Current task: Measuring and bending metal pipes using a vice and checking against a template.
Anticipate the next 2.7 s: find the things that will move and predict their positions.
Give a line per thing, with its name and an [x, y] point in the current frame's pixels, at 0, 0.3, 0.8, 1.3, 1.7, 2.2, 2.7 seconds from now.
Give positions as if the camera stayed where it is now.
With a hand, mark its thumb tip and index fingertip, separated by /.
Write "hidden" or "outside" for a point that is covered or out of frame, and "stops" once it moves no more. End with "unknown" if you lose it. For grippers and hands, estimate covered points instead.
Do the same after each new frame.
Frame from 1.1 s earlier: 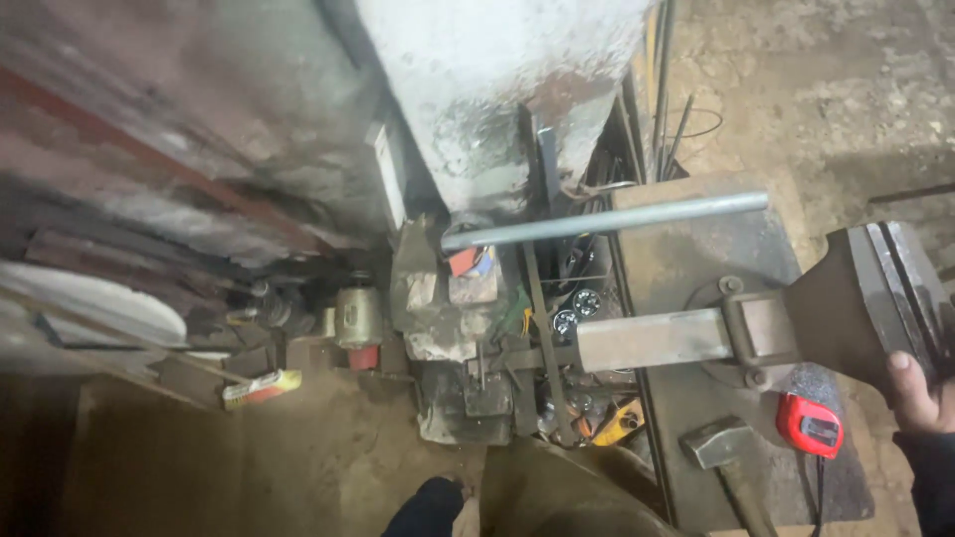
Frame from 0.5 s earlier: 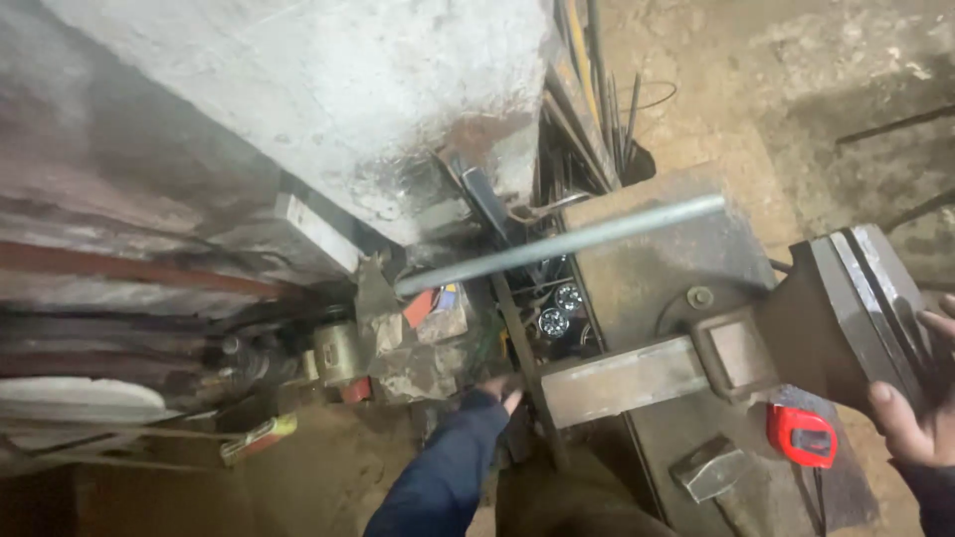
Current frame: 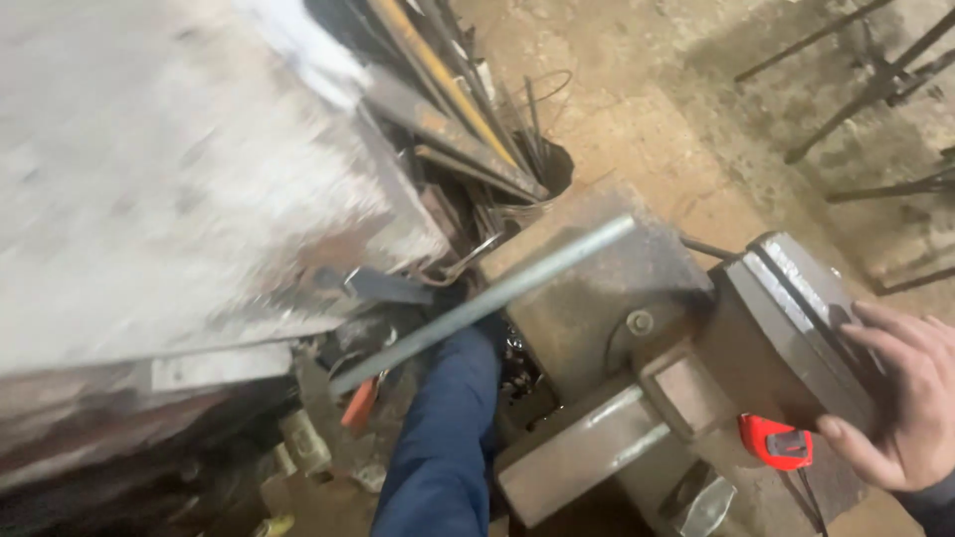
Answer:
left hand: [510, 295]/[511, 280] [532, 269]/[534, 253] [521, 280]/[522, 262] [495, 283]/[493, 263] [493, 305]/[489, 287] [485, 310]/[482, 298] [487, 308]/[480, 296]
right hand: [820, 409]/[865, 327] [805, 388]/[855, 309] [799, 379]/[838, 301] [819, 392]/[850, 318] [834, 402]/[868, 332] [841, 416]/[873, 352] [826, 401]/[857, 322]

